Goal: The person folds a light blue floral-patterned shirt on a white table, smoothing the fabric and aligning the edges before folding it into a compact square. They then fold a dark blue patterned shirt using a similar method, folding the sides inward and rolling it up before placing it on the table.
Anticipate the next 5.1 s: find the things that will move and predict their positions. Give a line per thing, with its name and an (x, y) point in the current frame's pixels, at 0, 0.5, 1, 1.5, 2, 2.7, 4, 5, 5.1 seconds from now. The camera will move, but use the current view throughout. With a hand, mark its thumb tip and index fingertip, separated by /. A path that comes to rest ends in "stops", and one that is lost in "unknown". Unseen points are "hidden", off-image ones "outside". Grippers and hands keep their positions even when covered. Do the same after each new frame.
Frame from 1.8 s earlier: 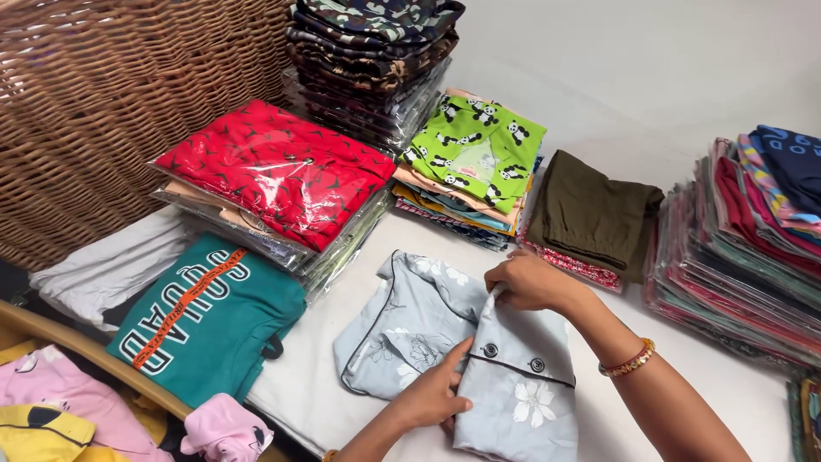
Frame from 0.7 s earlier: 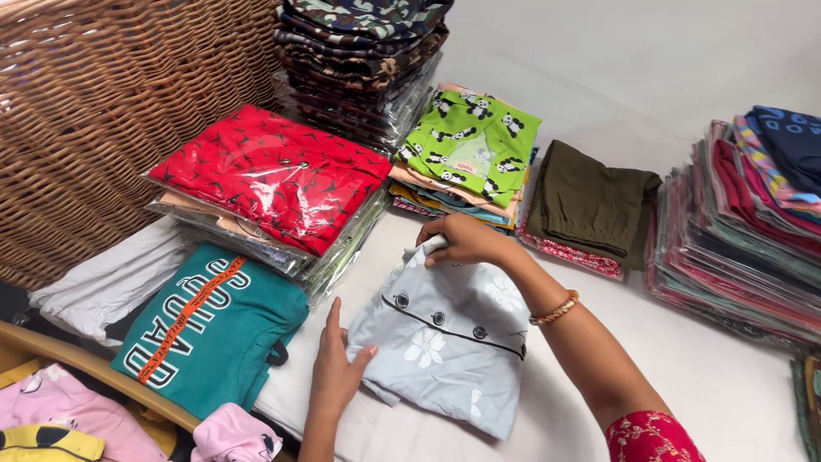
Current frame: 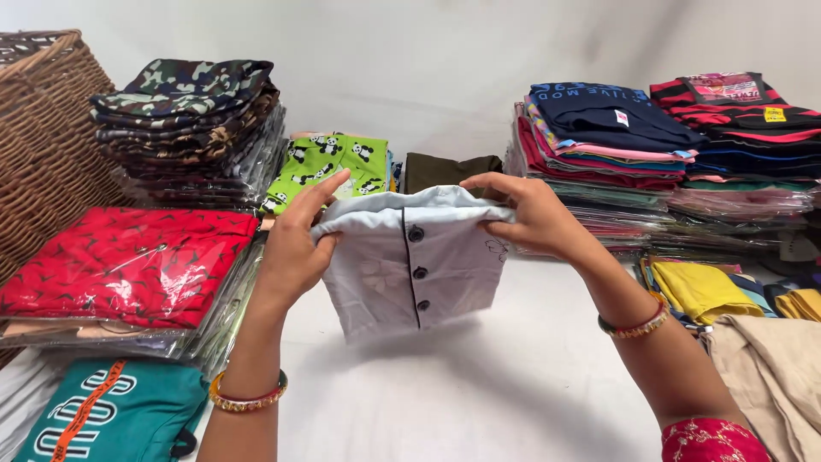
light blue floral shirt: (413, 261) (436, 340) (443, 346) (446, 346) (435, 334) (433, 334) (447, 331) (437, 334) (437, 334)
left hand: (335, 239)/(345, 174) (368, 424)/(415, 380) (376, 285)/(361, 264) (373, 280)/(365, 262) (355, 286)/(352, 273) (354, 372)/(356, 365) (424, 358)/(428, 341) (486, 405)/(500, 356) (485, 406)/(502, 352)
right hand: (482, 233)/(465, 191) (525, 394)/(500, 375) (485, 270)/(488, 257) (478, 270)/(478, 264) (444, 303)/(438, 284) (385, 411)/(365, 386) (522, 356)/(514, 326) (521, 389)/(501, 350) (521, 389)/(508, 350)

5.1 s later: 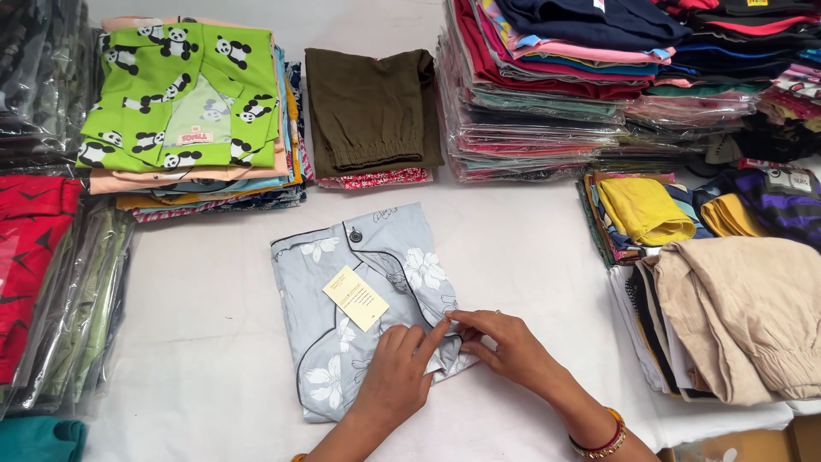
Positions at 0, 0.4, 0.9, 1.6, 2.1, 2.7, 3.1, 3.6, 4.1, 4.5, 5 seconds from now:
light blue floral shirt: (366, 308) (366, 310) (371, 310) (376, 323) (382, 323) (380, 314) (377, 318) (373, 316) (372, 306) (369, 306) (366, 299)
left hand: (428, 374)/(442, 318) (423, 372)/(441, 321) (434, 371)/(434, 356) (344, 356)/(338, 331) (375, 263)/(364, 226) (363, 270)/(347, 229) (291, 351)/(256, 319) (322, 361)/(299, 355) (305, 342)/(285, 329) (306, 346)/(278, 334) (297, 333)/(305, 318)
right hand: (464, 350)/(448, 313) (543, 399)/(538, 389) (459, 376)/(448, 321) (466, 380)/(444, 370) (379, 283)/(375, 228) (390, 274)/(388, 228) (457, 326)/(459, 274) (441, 335)/(441, 291) (447, 302)/(440, 272) (439, 324)/(430, 273) (438, 329)/(423, 267)

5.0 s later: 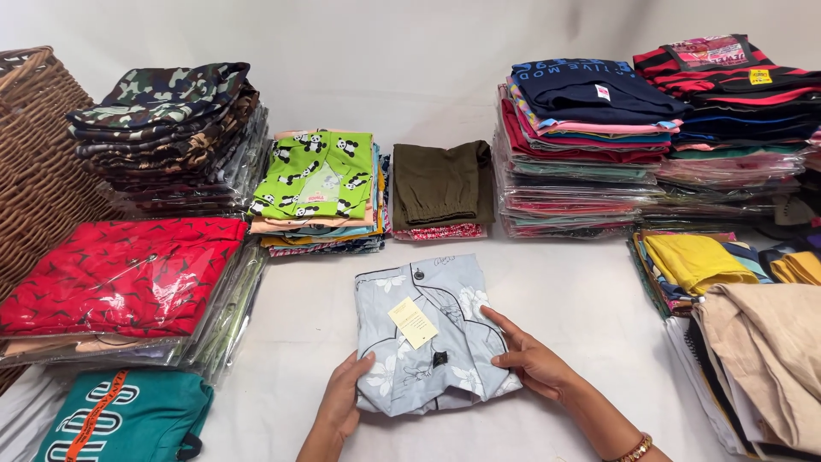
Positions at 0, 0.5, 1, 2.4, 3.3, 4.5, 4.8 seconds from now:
light blue floral shirt: (432, 334) (435, 340) (427, 316) (332, 175) (301, 166) stops
left hand: (376, 359)/(383, 352) (391, 347)/(394, 323) (370, 311)/(384, 285) (361, 166)/(357, 142) (346, 200)/(343, 167) (463, 392)/(473, 340) (474, 386)/(481, 342)
right hand: (494, 366)/(483, 312) (490, 367)/(471, 308) (487, 342)/(459, 271) (359, 195)/(361, 160) (432, 297)/(415, 254) unknown

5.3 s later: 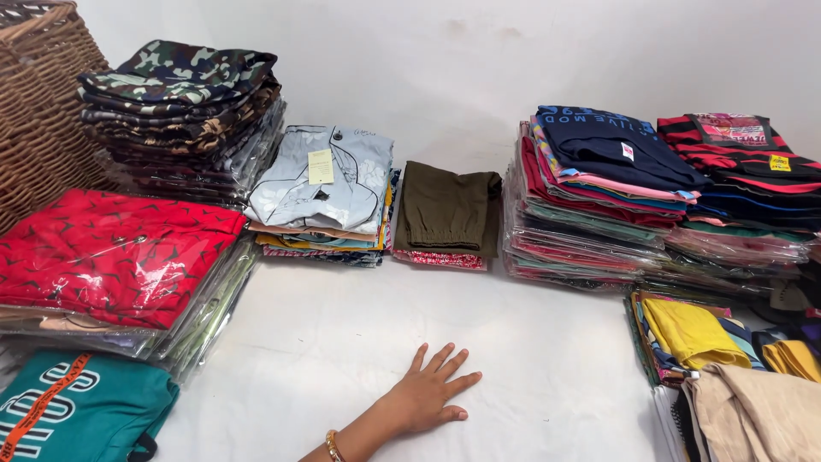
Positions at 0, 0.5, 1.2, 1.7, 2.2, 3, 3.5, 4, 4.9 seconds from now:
dark blue patterned garment: hidden hidden (604, 393) (442, 368) (465, 358) (481, 195) (461, 365) (442, 371) (448, 367)
left hand: (466, 413)/(476, 373) (475, 416)/(487, 375) (437, 321)/(455, 302) (317, 288)/(329, 277) (398, 371)/(411, 308) (239, 154)/(254, 143) (239, 416)/(260, 398) (333, 306)/(329, 279) (291, 294)/(284, 288)

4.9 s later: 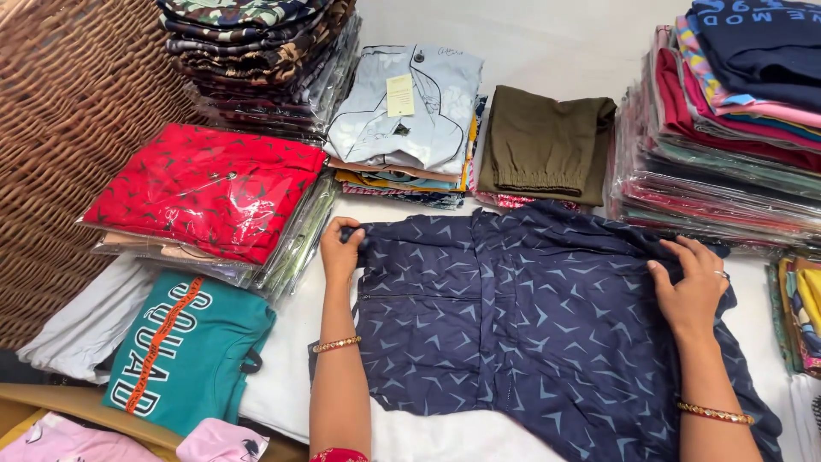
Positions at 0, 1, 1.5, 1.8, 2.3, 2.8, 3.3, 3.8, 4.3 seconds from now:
dark blue patterned garment: (526, 321) (546, 318) (530, 305) (535, 286) (520, 280) (542, 279) (529, 329) (512, 316) (511, 305)
left hand: (365, 233)/(357, 226) (334, 376)/(330, 321) (312, 318)/(314, 292) (332, 284)/(328, 263) (385, 319)/(403, 287) (345, 292)/(368, 278) (436, 343)/(464, 315) (502, 363)/(520, 327) (494, 330)/(502, 300)
right hand: (647, 266)/(661, 247) outside/(711, 449) (789, 371)/(784, 369) (744, 269)/(744, 258) (708, 372)/(692, 334) (808, 396)/(780, 366) (682, 435)/(654, 375) (707, 356)/(704, 331) (750, 328)/(745, 311)

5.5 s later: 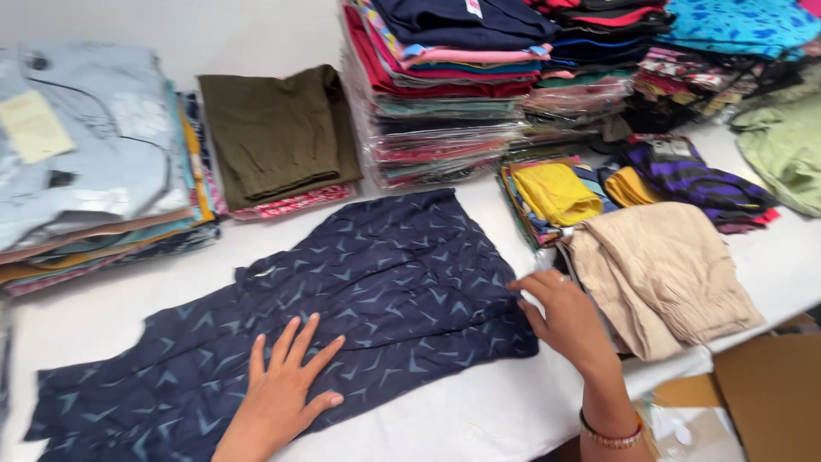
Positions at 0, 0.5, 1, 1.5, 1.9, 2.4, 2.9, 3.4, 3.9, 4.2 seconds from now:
dark blue patterned garment: (314, 327) (332, 326) (331, 338) (316, 355) (314, 351) (314, 350) (312, 349) (326, 355) (340, 353) (344, 357)
left hand: (342, 394)/(343, 333) (293, 294)/(280, 259) (290, 290)/(282, 276) (277, 336)/(272, 322) (277, 349)/(270, 333) (277, 348)/(272, 334) (275, 356)/(271, 342) (312, 294)/(300, 287) (190, 282)/(184, 270) (183, 398)/(192, 354)
right hand: (521, 306)/(509, 289) (427, 223)/(396, 199) (471, 237)/(460, 220) (507, 294)/(501, 287) (516, 304)/(493, 288) (464, 280)/(469, 271) (484, 244)/(491, 231) (423, 296)/(414, 269) (425, 301)/(416, 276) (422, 304)/(414, 279)

